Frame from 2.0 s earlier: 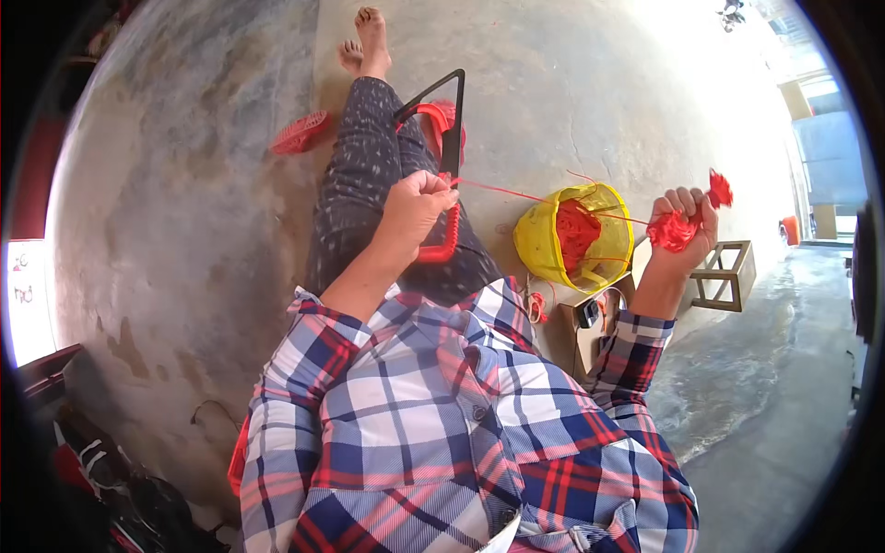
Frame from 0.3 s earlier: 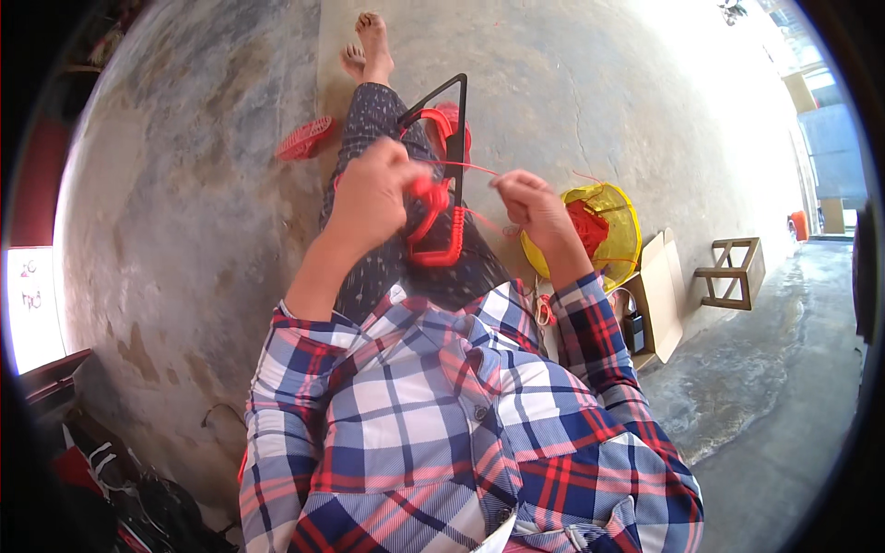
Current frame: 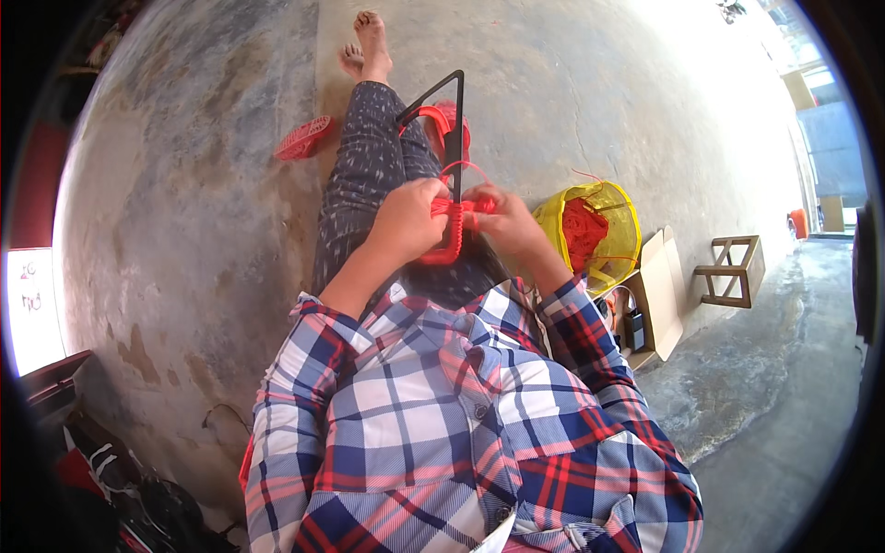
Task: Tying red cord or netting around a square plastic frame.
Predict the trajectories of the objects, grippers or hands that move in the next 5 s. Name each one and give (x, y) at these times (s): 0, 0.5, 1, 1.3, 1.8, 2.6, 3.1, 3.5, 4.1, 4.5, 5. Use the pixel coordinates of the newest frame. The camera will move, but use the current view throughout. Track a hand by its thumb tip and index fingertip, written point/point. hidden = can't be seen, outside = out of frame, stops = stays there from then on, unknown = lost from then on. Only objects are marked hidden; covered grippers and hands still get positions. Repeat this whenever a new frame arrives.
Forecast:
bundle of red cord: (463, 207) (674, 231) (519, 221) (502, 270) (513, 215) (468, 180) (659, 198) (489, 226) (547, 232) (487, 202) (464, 220)
left hand: (440, 214)/(440, 197) (451, 202)/(459, 193) (451, 205)/(460, 194) (453, 200)/(458, 192) (460, 158)/(458, 160) (460, 166)/(455, 166) (448, 181)/(444, 173) (440, 191)/(443, 174) (457, 196)/(448, 178) (502, 209)/(509, 176) (435, 225)/(442, 212)
right hand: (460, 223)/(457, 213) (690, 207)/(681, 201) (507, 213)/(506, 202) (490, 283)/(491, 267) (517, 229)/(498, 209) (458, 209)/(463, 177) (685, 175)/(679, 176) (484, 204)/(475, 194) (549, 206)/(538, 207) (516, 220)/(481, 224) (474, 219)/(463, 207)

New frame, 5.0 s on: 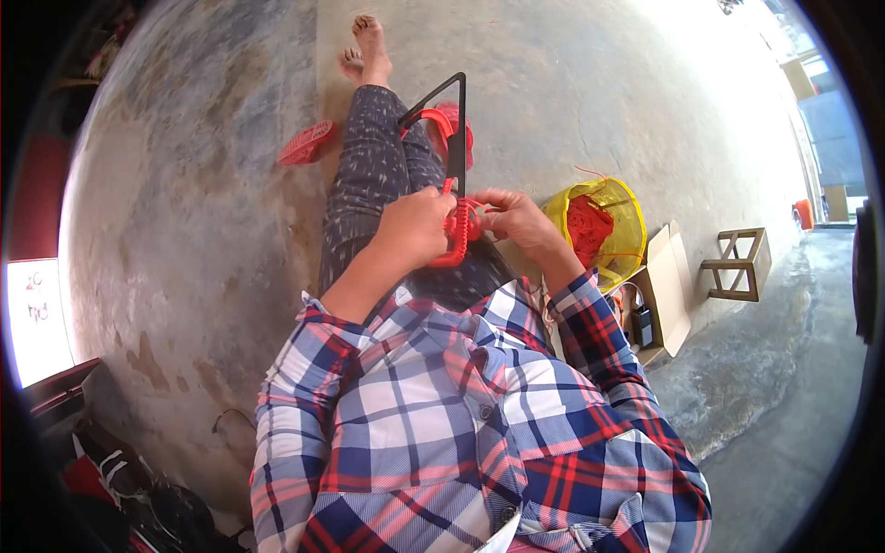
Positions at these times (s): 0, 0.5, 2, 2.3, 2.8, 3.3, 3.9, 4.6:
bundle of red cord: (467, 221) (474, 220) (522, 244) (546, 235) (567, 236) (573, 198) (505, 222) (609, 198)
left hand: (438, 227)/(445, 214) (450, 219)/(451, 204) (454, 199)/(460, 183) (457, 195)/(462, 182) (495, 198)/(492, 193) (429, 169)/(433, 173) (427, 182)/(427, 179) (428, 173)/(430, 165)
right hand: (477, 219)/(466, 208) (467, 235)/(456, 221) (507, 246)/(512, 228) (534, 224)/(539, 206) (589, 235)/(565, 209) (570, 216)/(563, 183) (519, 226)/(500, 212) (604, 177)/(603, 171)

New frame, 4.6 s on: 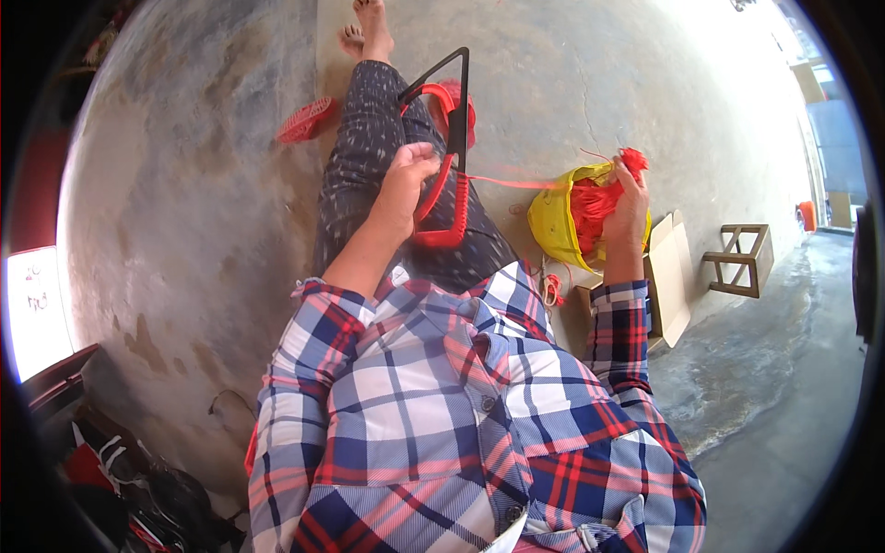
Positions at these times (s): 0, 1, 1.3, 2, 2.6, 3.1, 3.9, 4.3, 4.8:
bundle of red cord: (617, 184) (489, 213) (490, 219) (539, 228) (573, 191) (473, 193) (514, 144) (644, 223) (603, 213)
left hand: (430, 152)/(432, 143) (463, 152)/(467, 165) (458, 151)/(462, 163) (469, 176)/(467, 175) (483, 169)/(478, 157) (440, 173)/(438, 179) (435, 143)/(442, 151) (453, 158)/(464, 174) (481, 173)/(462, 148)
right hand: (613, 163)/(612, 155) (465, 207)/(470, 212) (467, 223)/(471, 219) (521, 221)/(531, 227) (565, 168)/(560, 161) (467, 197)/(464, 185) (536, 152)/(531, 132) (671, 195)/(639, 194) (633, 190)/(606, 180)

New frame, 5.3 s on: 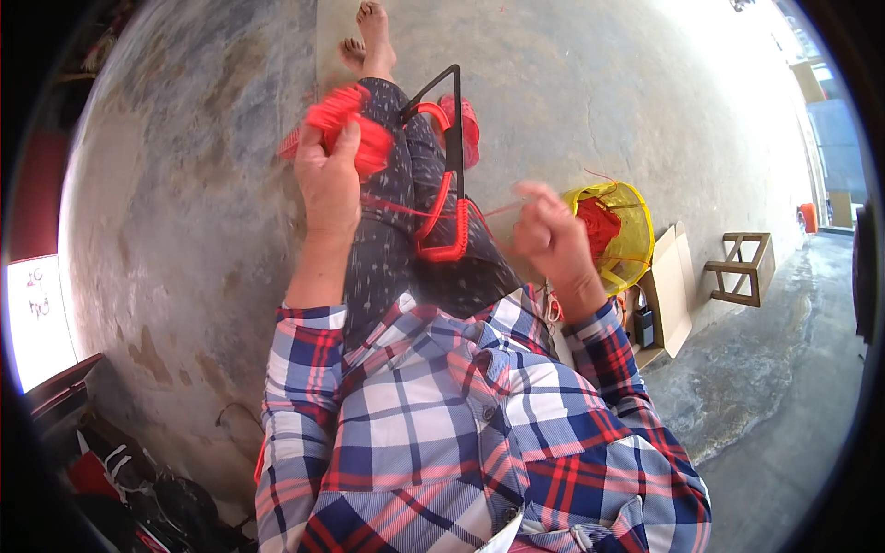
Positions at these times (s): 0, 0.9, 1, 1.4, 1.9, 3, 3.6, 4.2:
bundle of red cord: (346, 131) (560, 205) (599, 235) (668, 384) (613, 253) (675, 203) (598, 206) (512, 247)
left hand: (356, 123)/(349, 107) (455, 187)/(463, 174) (456, 192)/(464, 181) (452, 202)/(460, 182) (426, 156)/(425, 156) (456, 182)/(454, 190) (451, 178)/(454, 171) (514, 224)/(515, 202)
right hand: (546, 203)/(520, 192) (609, 195)/(596, 189) (650, 214)/(630, 211) (718, 368)/(691, 333) (611, 269)/(608, 232) (694, 184)/(682, 192) (588, 222)/(583, 218) (532, 231)/(489, 264)

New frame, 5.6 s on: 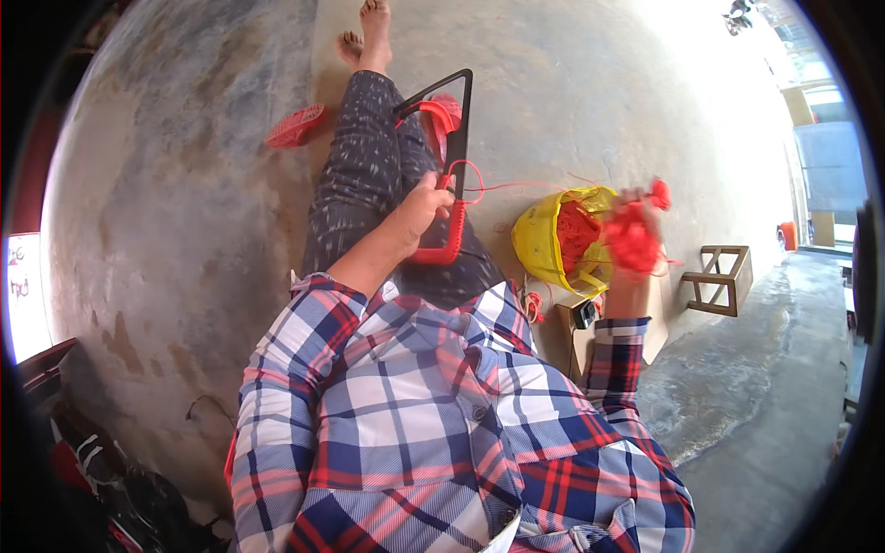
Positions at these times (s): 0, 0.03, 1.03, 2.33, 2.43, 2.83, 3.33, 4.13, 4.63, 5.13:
bundle of red cord: (636, 232) (610, 231) (518, 212) (506, 211) (535, 216) (549, 249) (487, 207) (653, 207) (641, 267) (601, 281)
left hand: (449, 197)/(456, 184) (448, 197)/(454, 185) (454, 197)/(460, 189) (450, 197)/(458, 189) (449, 195)/(456, 189) (444, 193)/(450, 185) (419, 159)/(418, 166) (445, 175)/(448, 181) (446, 192)/(450, 176) (443, 193)/(442, 174)
right hand: (633, 206)/(632, 199) (612, 201)/(612, 195) (500, 202)/(503, 201) (489, 202)/(487, 192) (524, 202)/(524, 190) (525, 255)/(531, 238) (498, 216)/(490, 202) (677, 171)/(664, 172) (651, 243)/(638, 243) (606, 258)/(594, 262)

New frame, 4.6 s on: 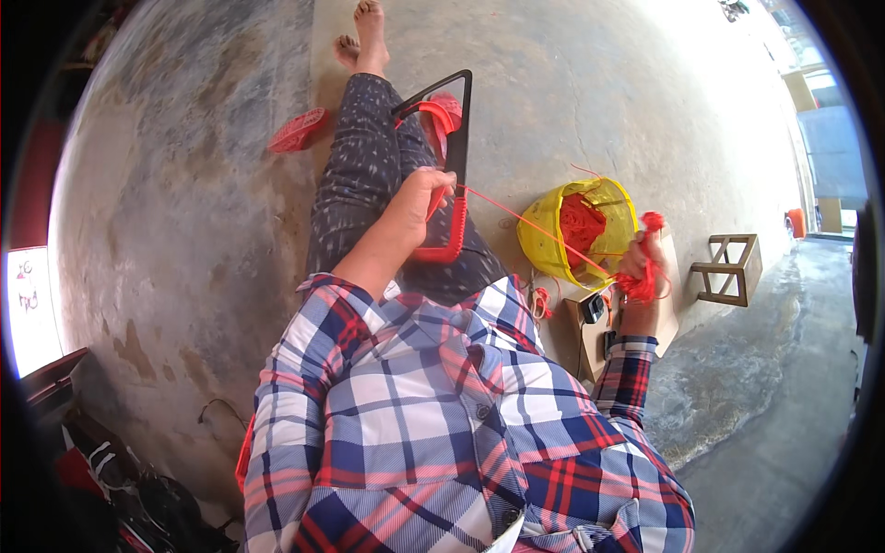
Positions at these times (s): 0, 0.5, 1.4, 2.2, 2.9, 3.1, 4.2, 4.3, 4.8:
bundle of red cord: (646, 260) (607, 275) (416, 175) (648, 225) (508, 208) (490, 212) (494, 211) (497, 212) (472, 233)
left hand: (446, 189)/(451, 174) (443, 191)/(443, 172) (404, 163)/(415, 146) (448, 193)/(455, 173) (449, 197)/(456, 173) (450, 196)/(459, 173) (455, 197)/(459, 176) (458, 199)/(461, 178) (455, 192)/(460, 179)
right hand: (656, 235)/(642, 236) (611, 252)/(598, 256) (516, 168)/(500, 168) (675, 201)/(672, 195) (491, 185)/(495, 183) (474, 187)/(480, 186) (473, 195)/(482, 187) (475, 197)/(485, 188) (459, 241)/(458, 225)

